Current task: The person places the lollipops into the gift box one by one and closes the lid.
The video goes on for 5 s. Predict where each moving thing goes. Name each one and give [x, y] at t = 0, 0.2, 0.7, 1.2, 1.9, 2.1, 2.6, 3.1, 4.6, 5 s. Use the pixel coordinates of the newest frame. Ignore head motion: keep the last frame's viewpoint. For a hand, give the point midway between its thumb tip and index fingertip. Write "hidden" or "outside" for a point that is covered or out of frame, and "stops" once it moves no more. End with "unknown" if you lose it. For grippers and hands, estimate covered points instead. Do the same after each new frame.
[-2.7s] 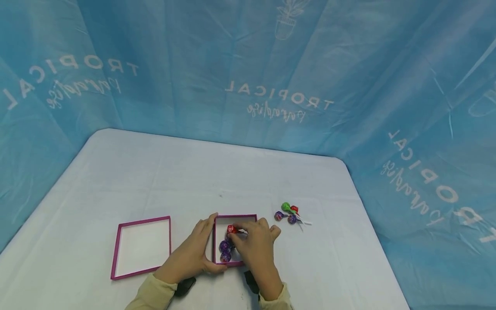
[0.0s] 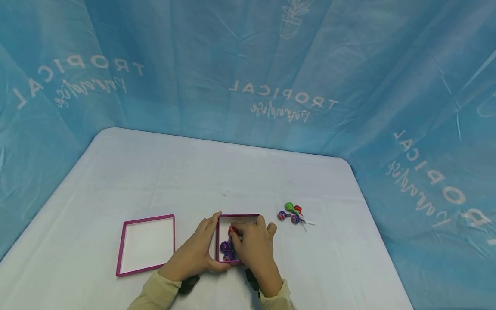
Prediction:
right hand: [232, 228] [232, 227] [235, 224] [248, 220] [269, 214] [274, 213] [295, 212] [299, 215] [300, 218] [298, 219]

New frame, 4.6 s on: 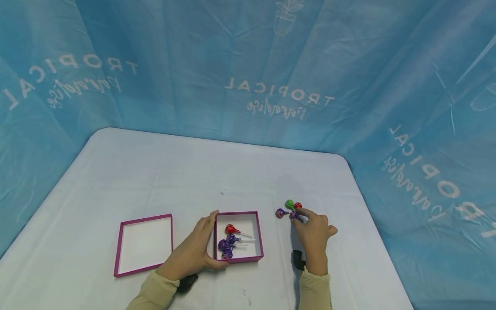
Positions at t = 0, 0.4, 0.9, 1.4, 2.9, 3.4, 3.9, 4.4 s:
purple lollipop: [295, 215] [293, 215] [283, 210] [270, 207] [239, 222] [236, 223] stops
right hand: [297, 215] [295, 216] [284, 210] [270, 209] [240, 223] stops

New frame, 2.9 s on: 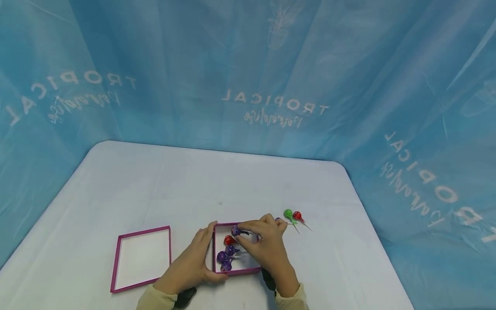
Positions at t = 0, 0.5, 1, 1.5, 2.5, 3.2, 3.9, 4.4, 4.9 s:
right hand: [237, 232] [234, 234] [232, 236] [235, 234] [237, 234] [248, 227] [265, 219] [278, 216] [282, 219]

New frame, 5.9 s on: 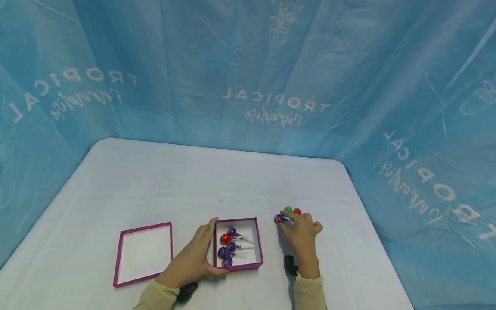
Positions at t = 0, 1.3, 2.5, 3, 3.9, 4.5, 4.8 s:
purple lollipop: [279, 219] [278, 220] [270, 219] [264, 219] [238, 236] [232, 242] [233, 242]
right hand: [280, 219] [278, 221] [270, 219] [263, 221] [238, 238] [232, 242] [234, 243]

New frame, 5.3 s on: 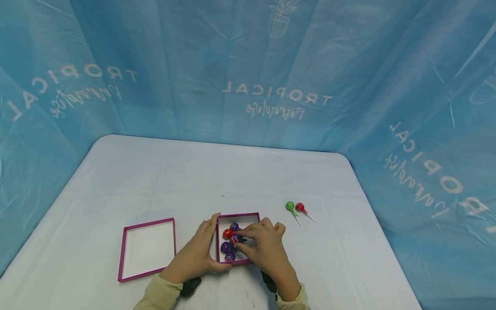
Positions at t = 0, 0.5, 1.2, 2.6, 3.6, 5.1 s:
right hand: [235, 241] [236, 240] [238, 240] [238, 250] [260, 222] [293, 207]

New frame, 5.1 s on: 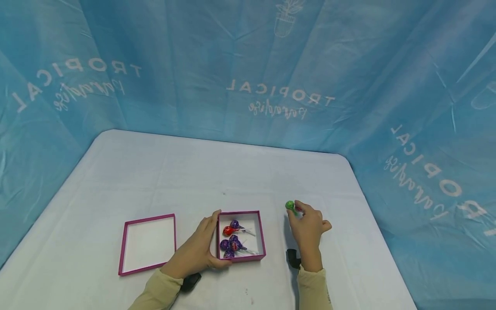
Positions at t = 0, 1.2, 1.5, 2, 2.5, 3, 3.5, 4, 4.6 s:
green lollipop: [290, 206] [290, 205] [290, 205] [290, 206] [290, 206] [289, 206] [281, 199] [267, 202] [253, 212]
right hand: [293, 206] [294, 205] [293, 206] [294, 204] [292, 205] [290, 205] [283, 198] [267, 202] [252, 213]

